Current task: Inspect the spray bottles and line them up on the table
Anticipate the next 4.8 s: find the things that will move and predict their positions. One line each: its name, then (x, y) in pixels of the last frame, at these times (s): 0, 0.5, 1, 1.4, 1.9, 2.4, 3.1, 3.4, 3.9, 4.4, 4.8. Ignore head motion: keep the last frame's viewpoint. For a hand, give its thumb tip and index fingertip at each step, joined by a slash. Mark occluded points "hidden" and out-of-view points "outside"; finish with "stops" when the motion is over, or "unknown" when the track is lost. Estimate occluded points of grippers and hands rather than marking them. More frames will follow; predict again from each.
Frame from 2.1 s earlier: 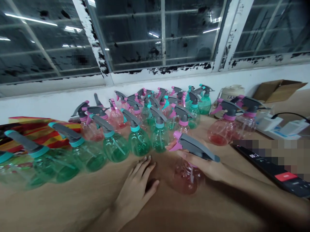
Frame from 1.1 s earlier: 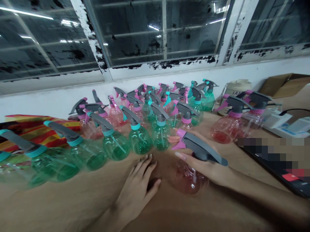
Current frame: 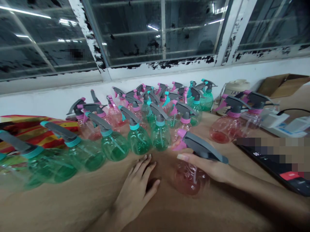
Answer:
pink spray bottle: (192, 168) (191, 169) (193, 170) (193, 170) (192, 169) (194, 171) (193, 170) (192, 171) (194, 174) (194, 174) (195, 176)
right hand: (177, 155)/(176, 156) (178, 156)/(173, 147) (175, 155)/(179, 157) (179, 154)/(184, 159) (178, 153)/(179, 150) (178, 155)/(181, 156) (179, 159)/(172, 142) (179, 159)/(172, 143) (178, 156)/(185, 161) (177, 159)/(179, 160) (182, 172)/(180, 144)

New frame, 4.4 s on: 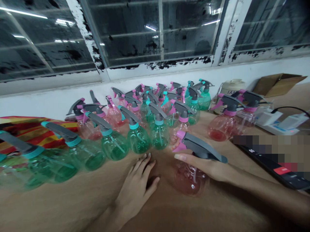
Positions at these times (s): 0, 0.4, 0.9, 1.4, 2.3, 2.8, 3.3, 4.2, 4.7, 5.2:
pink spray bottle: (191, 169) (192, 171) (193, 173) (210, 137) (204, 124) stops
pink spray bottle: (224, 122) (224, 122) (224, 122) (224, 122) (224, 122) (224, 117) (245, 125) (189, 176) (186, 172) (184, 171)
right hand: (175, 156)/(177, 157) (180, 168)/(178, 142) (194, 178)/(187, 156) (212, 135)/(213, 131) (229, 118)/(227, 118) (224, 113)/(226, 113) (245, 118)/(244, 116) (188, 176)/(184, 147) (173, 156)/(166, 145) unknown

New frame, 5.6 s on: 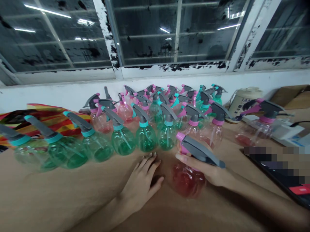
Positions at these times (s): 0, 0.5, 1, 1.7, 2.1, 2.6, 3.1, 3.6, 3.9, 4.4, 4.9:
right hand: (178, 158)/(184, 158) (178, 161)/(171, 150) (178, 158)/(173, 152) (180, 152)/(186, 159) (181, 151)/(179, 150) (179, 152)/(177, 150) (181, 150)/(186, 157) (178, 153)/(176, 149) (180, 153)/(181, 156) (179, 150)/(184, 155) (179, 153)/(180, 155)

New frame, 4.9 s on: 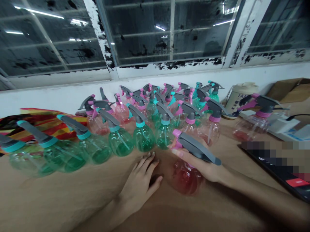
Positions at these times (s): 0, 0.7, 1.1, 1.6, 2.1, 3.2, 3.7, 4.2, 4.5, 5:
pink spray bottle: (189, 169) (188, 170) (189, 173) (186, 172) (190, 173) (229, 126) stops
pink spray bottle: (252, 124) (252, 124) (252, 124) (252, 124) (252, 124) (252, 124) (252, 124) (262, 119) (267, 117) (236, 159)
left hand: (160, 177)/(159, 161) (160, 177)/(160, 162) (160, 177)/(160, 162) (159, 177)/(159, 162) (160, 175)/(160, 162) (159, 175)/(159, 161) (157, 173)/(158, 159) (154, 171)/(157, 157) (153, 171)/(157, 157) (156, 171)/(158, 158)
right hand: (175, 152)/(176, 154) (175, 152)/(172, 149) (177, 153)/(182, 162) (170, 172)/(168, 150) (193, 172)/(188, 156) (234, 119)/(233, 114) (258, 120)/(260, 114) unknown

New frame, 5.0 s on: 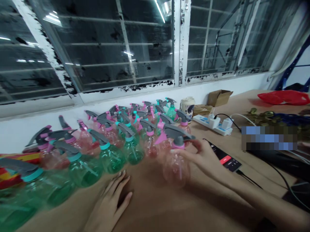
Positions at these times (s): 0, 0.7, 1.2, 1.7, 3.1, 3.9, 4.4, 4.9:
pink spray bottle: (177, 160) (137, 184) (138, 185) (137, 183) hidden (136, 184) (137, 184) (138, 185)
left hand: (128, 192)/(130, 178) (128, 195)/(130, 183) stops
right hand: (175, 153)/(175, 144) (134, 181)/(133, 166) (126, 184)/(122, 161) (128, 175)/(119, 176) unknown

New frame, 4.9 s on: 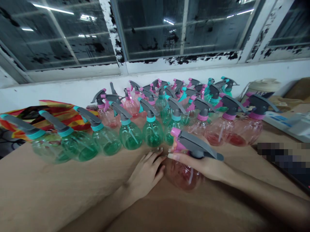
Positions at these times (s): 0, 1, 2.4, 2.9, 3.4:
right hand: (170, 156)/(171, 153) (179, 156)/(178, 158) (175, 157)/(174, 153) (171, 160)/(168, 153) (184, 172)/(183, 142)

